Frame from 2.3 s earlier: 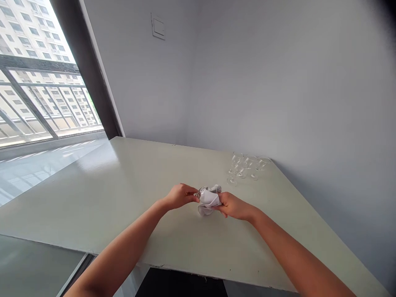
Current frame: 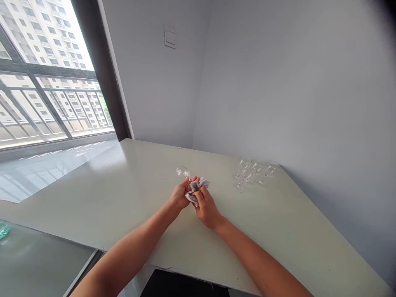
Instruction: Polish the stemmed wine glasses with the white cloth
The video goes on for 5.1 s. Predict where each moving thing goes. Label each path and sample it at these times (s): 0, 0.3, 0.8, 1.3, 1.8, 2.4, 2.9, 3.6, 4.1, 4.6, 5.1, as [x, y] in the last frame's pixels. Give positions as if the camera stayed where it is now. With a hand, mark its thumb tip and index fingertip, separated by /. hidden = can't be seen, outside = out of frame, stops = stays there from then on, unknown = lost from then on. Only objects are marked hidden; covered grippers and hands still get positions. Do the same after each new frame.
white cloth: [196, 191] [196, 203] [206, 199] [206, 200] [205, 200] [210, 207] [211, 201] [204, 173] [147, 164] [141, 177] [194, 196]
clear stemmed wine glass: [185, 177] [177, 167] [237, 187] [257, 180] [254, 179] stops
left hand: [191, 177]/[193, 180] [186, 172]/[186, 174] [215, 202]/[213, 189] [211, 209]/[213, 197] [209, 207]/[211, 195] [207, 197]/[206, 196] [207, 186]/[207, 176] [215, 183]/[211, 172] [158, 169]/[152, 163] [152, 184]/[147, 175] [202, 212]/[200, 195]
right hand: [196, 202]/[190, 197] [195, 209]/[194, 199] [228, 194]/[226, 195] [254, 189]/[255, 194] [253, 188]/[254, 188] [216, 205]/[217, 207] [226, 205]/[228, 201] [231, 211]/[230, 214] [230, 212]/[230, 218] [231, 212]/[229, 216] [232, 210]/[230, 215]

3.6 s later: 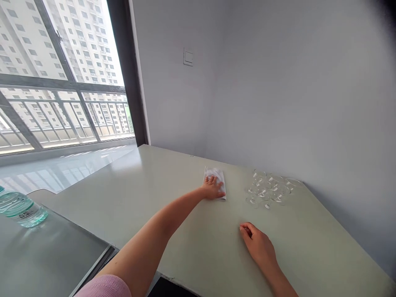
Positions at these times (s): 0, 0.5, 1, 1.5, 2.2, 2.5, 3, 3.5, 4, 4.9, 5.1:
white cloth: [215, 182] [160, 169] [154, 181] [204, 206] [223, 221] [237, 236] [247, 248] [270, 267] stops
clear stemmed wine glass: [252, 191] [252, 191] [252, 191] [252, 191] [252, 191] [252, 191] [252, 191] [252, 191] [254, 191] [181, 173] [164, 171]
left hand: [226, 195]/[222, 182] [170, 175]/[165, 168] [164, 188]/[159, 179] [210, 223]/[210, 205] [230, 247]/[233, 223] [243, 267]/[250, 240] [238, 238]/[245, 241] [236, 216]/[238, 214] [257, 202]/[253, 191] [184, 177]/[185, 176] [168, 174]/[168, 172]
right hand: [242, 227]/[241, 230] [241, 228]/[240, 235] [242, 228]/[240, 233] [244, 226]/[241, 231] [240, 226]/[237, 227] [244, 226]/[232, 215] [249, 228]/[243, 229] [260, 228]/[272, 245] [267, 227]/[270, 241] [263, 230]/[269, 243] [263, 230]/[270, 244]

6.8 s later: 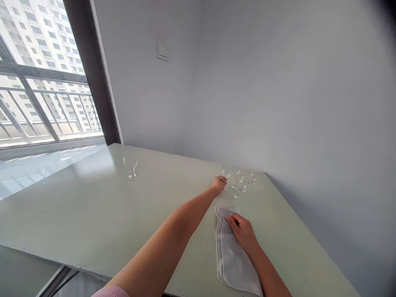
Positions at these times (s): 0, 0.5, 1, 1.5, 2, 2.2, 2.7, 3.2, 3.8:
clear stemmed wine glass: [238, 186] [238, 186] [238, 186] [238, 186] [238, 187] [234, 187] [174, 188] [118, 187] [114, 185]
clear stemmed wine glass: [226, 176] [185, 175] [130, 177] [130, 169] stops
left hand: [227, 183]/[226, 179] [185, 183]/[186, 182] [135, 182]/[136, 182] [131, 180]/[131, 179] [119, 187]/[114, 181] [132, 190]/[130, 185] [173, 198]/[175, 196] [125, 191]/[123, 191] [117, 194]/[117, 189]
right hand: [228, 217]/[236, 228] [228, 219]/[235, 230] [228, 220]/[233, 231] [229, 217]/[233, 227] [232, 192]/[237, 191] [224, 191]/[227, 190] [168, 202]/[169, 190] [219, 189]/[220, 186] [229, 184]/[234, 184]

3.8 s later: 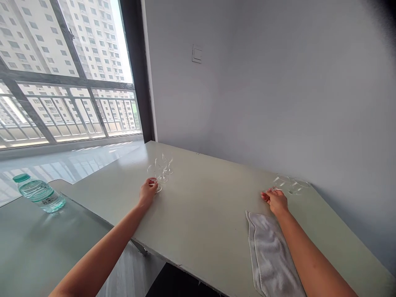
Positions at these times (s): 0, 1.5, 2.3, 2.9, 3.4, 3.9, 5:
white cloth: [271, 254] [271, 254] [271, 254] [271, 254] [271, 254] [260, 252] [296, 205]
clear stemmed wine glass: [277, 186] [179, 170] [179, 165] stops
clear stemmed wine glass: [293, 189] [293, 189] [280, 188] [197, 181] [176, 171] stops
left hand: [158, 184]/[157, 180] [183, 172]/[182, 170] [194, 184]/[192, 179] [200, 186]/[199, 183] [180, 174]/[178, 173] [179, 190]/[178, 184] [183, 192]/[183, 187]
right hand: [264, 190]/[271, 190] [261, 198]/[259, 195] [268, 190]/[271, 190] [202, 197]/[199, 187] [247, 223]/[242, 222] [250, 266]/[248, 237] [282, 199]/[290, 196]

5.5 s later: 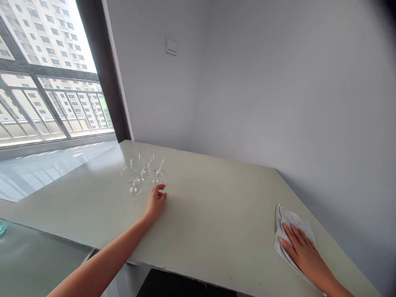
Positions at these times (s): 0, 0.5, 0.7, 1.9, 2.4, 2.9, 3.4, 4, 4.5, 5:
white cloth: [295, 238] [195, 231] [180, 212] [199, 200] [204, 197] [206, 190] [192, 200] [204, 209] [212, 216] [211, 221]
clear stemmed wine glass: [154, 171] [154, 171] [154, 171] [155, 172] [177, 174] [196, 179] [193, 192] [200, 199] [206, 205] [205, 210]
left hand: [165, 194]/[166, 188] [160, 194]/[161, 188] [160, 193]/[161, 188] [163, 179]/[151, 171] [180, 180]/[180, 179] [191, 182]/[190, 178] [192, 189]/[193, 187] [193, 200]/[190, 205] [200, 206]/[196, 207] [201, 212]/[194, 214]
right hand: [280, 242]/[284, 226] [192, 246]/[187, 221] [175, 224]/[173, 204] [194, 199]/[199, 190] [209, 189]/[207, 194] [213, 189]/[209, 179] [203, 190]/[200, 196] [208, 208]/[205, 207] [216, 219]/[216, 222] [217, 225]/[214, 229]

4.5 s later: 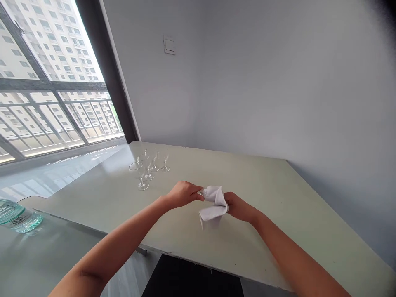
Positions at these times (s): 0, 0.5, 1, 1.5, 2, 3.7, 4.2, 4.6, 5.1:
white cloth: [213, 205] [213, 209] [216, 201] [209, 197] [209, 182] [201, 213] [201, 213] [202, 213] [212, 229]
clear stemmed wine glass: [163, 162] [163, 162] [163, 162] [163, 162] [163, 162] [163, 162] [164, 161] [169, 166] [186, 168]
clear stemmed wine glass: [206, 194] [205, 198] [203, 199] [204, 194] [206, 185] [254, 166] stops
left hand: [202, 196]/[199, 198] [203, 202]/[197, 204] [200, 196]/[198, 207] [197, 200]/[197, 205] [200, 194]/[201, 197] [173, 171]/[165, 168] [171, 166]/[165, 161] [174, 168]/[173, 167] [187, 174]/[188, 173]
right hand: [217, 208]/[218, 211] [218, 213]/[215, 216] [232, 204]/[219, 205] [203, 193]/[204, 192] [218, 180]/[210, 187] [247, 172]/[248, 174] [227, 188]/[223, 186] [191, 217]/[196, 219] [204, 214]/[210, 217]

